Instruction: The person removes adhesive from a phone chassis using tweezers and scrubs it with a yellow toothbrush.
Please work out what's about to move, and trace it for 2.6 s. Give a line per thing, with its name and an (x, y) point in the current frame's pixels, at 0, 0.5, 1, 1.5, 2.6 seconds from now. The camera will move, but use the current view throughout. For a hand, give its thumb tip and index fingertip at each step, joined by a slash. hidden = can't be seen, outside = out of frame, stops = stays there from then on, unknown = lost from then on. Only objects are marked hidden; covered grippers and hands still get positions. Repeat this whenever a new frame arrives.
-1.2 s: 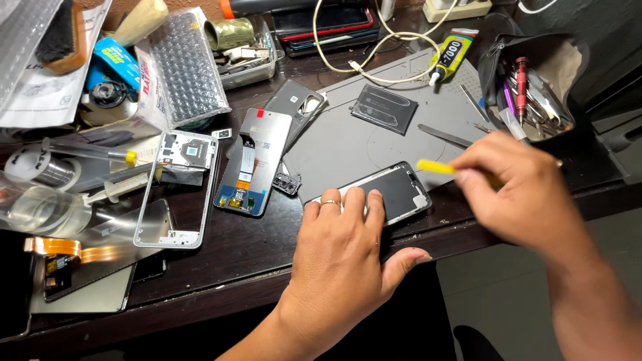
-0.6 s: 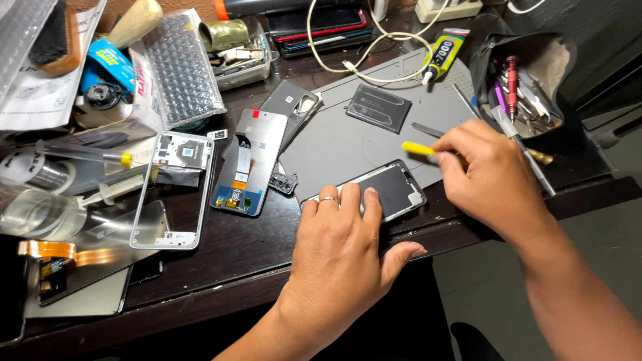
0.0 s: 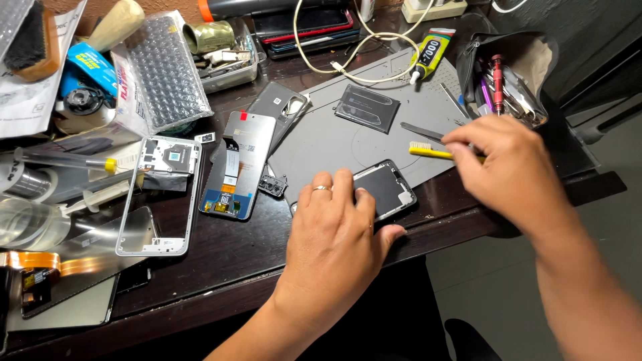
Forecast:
metal tweezers: (434, 135) (430, 121) (409, 139) (396, 159) (389, 154)
black phone chassis: (356, 197) (345, 198) (332, 199) stops
left hand: (403, 232)/(361, 214) (381, 215)/(363, 207) (369, 213)/(359, 193) (361, 204)/(354, 192) (354, 207)/(355, 185)
right hand: (455, 144)/(449, 142) (452, 133)/(435, 115) (401, 155)/(405, 144) (392, 166)/(399, 160) (388, 165)/(394, 160)

